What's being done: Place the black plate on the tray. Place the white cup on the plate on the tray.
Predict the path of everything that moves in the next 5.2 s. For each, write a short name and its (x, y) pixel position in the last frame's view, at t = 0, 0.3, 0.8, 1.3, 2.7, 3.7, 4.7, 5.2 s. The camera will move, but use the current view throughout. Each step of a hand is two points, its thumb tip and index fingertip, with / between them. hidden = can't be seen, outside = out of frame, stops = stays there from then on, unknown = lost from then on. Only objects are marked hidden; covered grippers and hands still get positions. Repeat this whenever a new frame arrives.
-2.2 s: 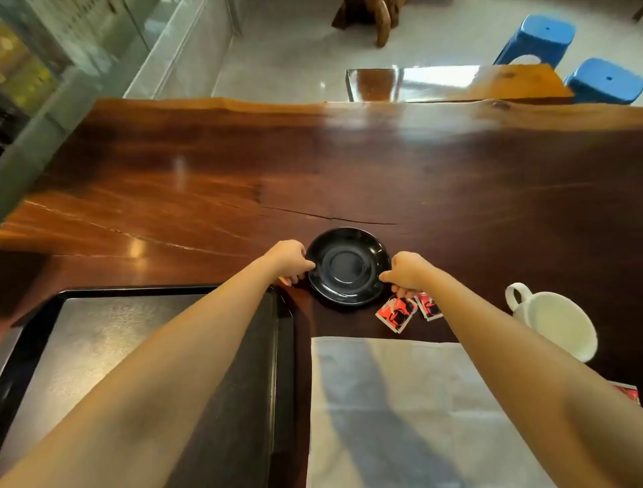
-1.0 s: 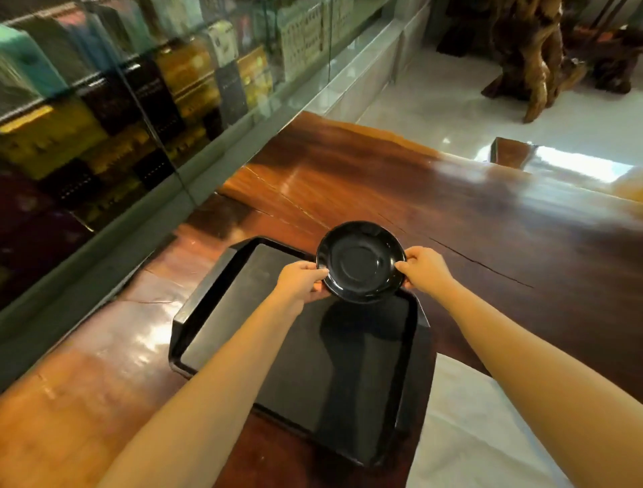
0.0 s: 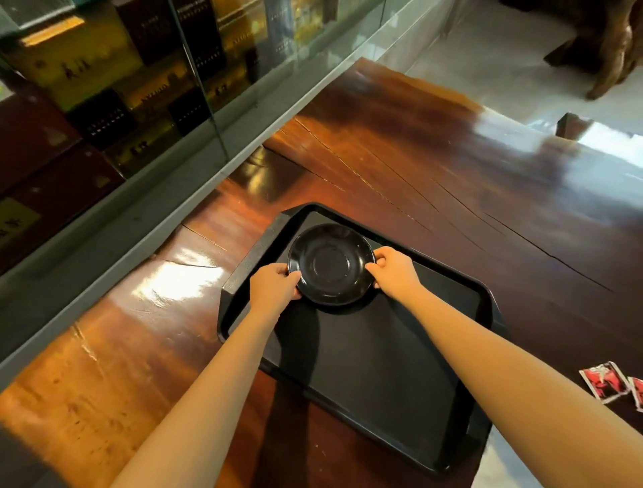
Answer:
white cup: outside outside outside outside outside (346, 256) (334, 252) (333, 253)
left hand: (297, 274)/(300, 274) (325, 246)/(313, 234) (522, 367)/(511, 342) outside outside (321, 257)/(320, 240) (306, 258)/(288, 227) (304, 301)/(292, 273)
right hand: (370, 264)/(369, 259) (393, 277)/(396, 264) (570, 406)/(563, 378) outside outside (340, 289)/(365, 248) (328, 285)/(351, 249) (406, 325)/(413, 295)

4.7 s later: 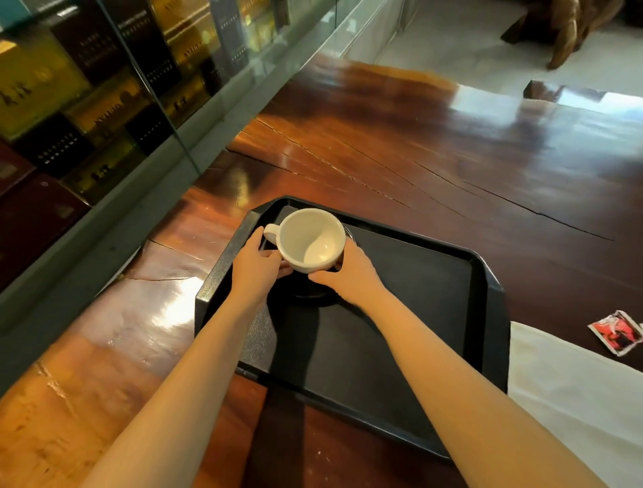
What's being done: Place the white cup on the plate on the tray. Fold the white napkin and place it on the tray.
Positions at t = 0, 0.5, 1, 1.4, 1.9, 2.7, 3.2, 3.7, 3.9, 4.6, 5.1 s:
white cloth napkin: (583, 413) (583, 413) (583, 413) (583, 413) outside outside outside outside outside outside outside
left hand: (282, 252)/(260, 223) (282, 294)/(267, 267) outside/(596, 453) outside outside outside outside outside outside outside outside
right hand: (308, 276)/(328, 235) (394, 301)/(398, 271) outside outside outside outside outside outside/(637, 428) (577, 412)/(566, 416) outside outside

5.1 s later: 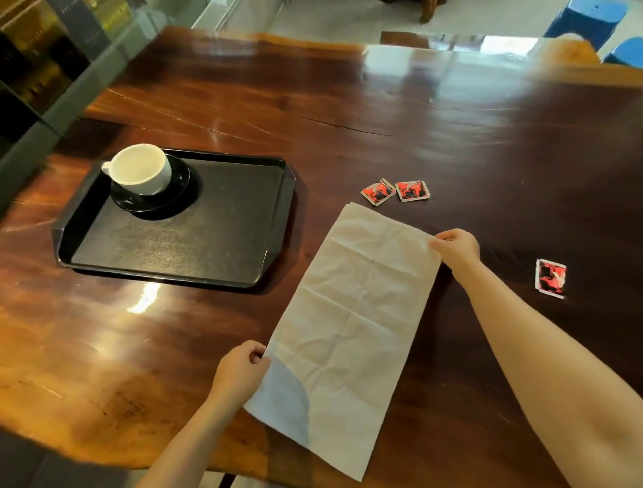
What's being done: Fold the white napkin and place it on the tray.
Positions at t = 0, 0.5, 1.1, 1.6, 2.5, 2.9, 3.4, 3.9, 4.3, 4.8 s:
white cloth napkin: (352, 324) (351, 323) (353, 323) (354, 326) (367, 319) (373, 322) (394, 339) (397, 338) (402, 327) (406, 304)
left hand: (268, 353)/(269, 350) (265, 350)/(267, 355) (268, 351)/(263, 350) (319, 349)/(303, 315) (367, 366)/(352, 329) (334, 380)/(318, 335) (322, 392)/(337, 345) (280, 400)/(301, 379) (299, 346)/(307, 347) (296, 274)/(294, 292)
right hand: (434, 243)/(433, 239) (444, 249)/(446, 245) (456, 246)/(456, 247) (349, 298)/(342, 267) (367, 318)/(364, 287) (429, 301)/(439, 272) (491, 396)/(495, 363) (551, 424)/(536, 408) (518, 407)/(507, 385) (514, 282)/(513, 299)

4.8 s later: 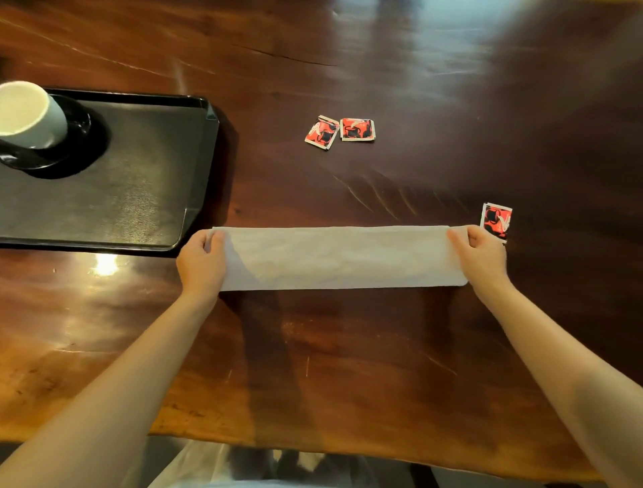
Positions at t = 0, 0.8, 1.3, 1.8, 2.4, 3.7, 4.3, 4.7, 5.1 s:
white cloth napkin: (340, 258) (336, 250) (336, 250) (336, 250) (333, 253) outside (266, 282) (288, 329) (287, 269)
left hand: (219, 232)/(216, 253) (277, 247)/(276, 220) (283, 251)/(261, 218) (371, 246)/(361, 214) (275, 250)/(257, 215) outside (260, 350)/(255, 353) (279, 377)/(281, 375) (255, 218)/(253, 216)
right hand: (453, 229)/(453, 246) (361, 228)/(358, 207) (419, 236)/(431, 211) (419, 238)/(433, 211) (418, 246)/(460, 235) outside (333, 336)/(324, 323) (340, 357)/(331, 347) (312, 201)/(308, 196)

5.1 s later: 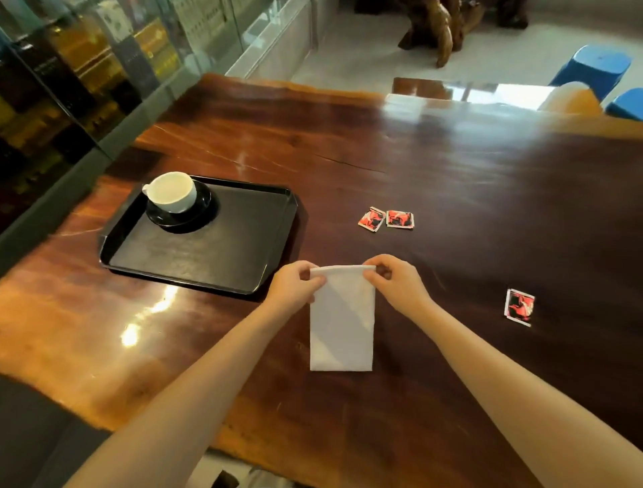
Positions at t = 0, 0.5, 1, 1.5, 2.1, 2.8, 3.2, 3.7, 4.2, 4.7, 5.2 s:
white cloth napkin: (342, 318) (341, 315) (339, 315) (339, 315) (341, 324) (346, 222) (339, 297) (340, 298) (337, 297) (339, 274) (338, 274)
left hand: (323, 277)/(322, 276) (318, 273)/(319, 268) (349, 348)/(329, 319) (346, 335)/(331, 308) (339, 278)/(334, 277) (322, 239)/(335, 224) (320, 351)/(330, 336) (324, 342)/(327, 340) (329, 339)/(331, 331) (327, 260)/(319, 249) (323, 255)/(317, 250)
right hand: (365, 270)/(362, 266) (359, 268)/(359, 265) (328, 307)/(315, 286) (345, 272)/(343, 253) (360, 281)/(359, 278) (376, 234)/(367, 230) (362, 341)/(357, 329) (342, 279)/(335, 255) (338, 311)/(326, 291) (358, 265)/(357, 258) (356, 257)/(360, 249)

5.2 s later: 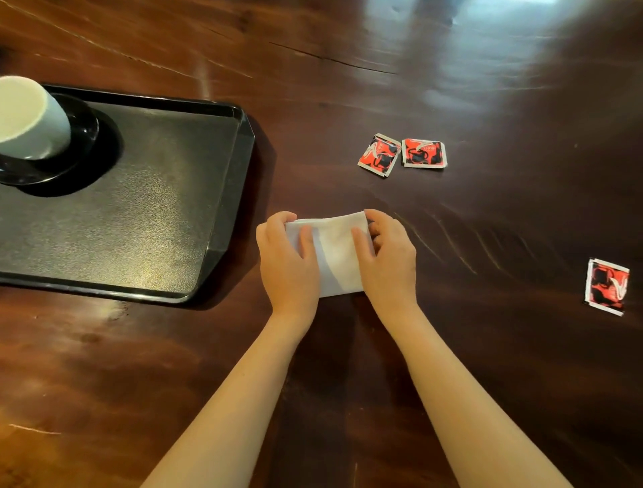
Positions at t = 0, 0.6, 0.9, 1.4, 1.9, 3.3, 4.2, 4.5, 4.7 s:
white cloth napkin: (332, 255) (339, 256) (332, 256) (332, 256) (333, 252) (354, 270) outside (31, 61) (91, 128)
left hand: (304, 223)/(294, 214) (308, 227)/(300, 223) (305, 231)/(303, 197) (330, 248)/(311, 211) (328, 280)/(336, 253) (320, 219)/(337, 213) outside outside/(2, 68) (61, 99)/(57, 133)
right hand: (360, 224)/(366, 208) (375, 278)/(376, 272) (389, 231)/(392, 199) (340, 248)/(354, 206) (389, 219)/(368, 203) (381, 213)/(383, 249) outside outside/(97, 45) (141, 90)/(139, 122)

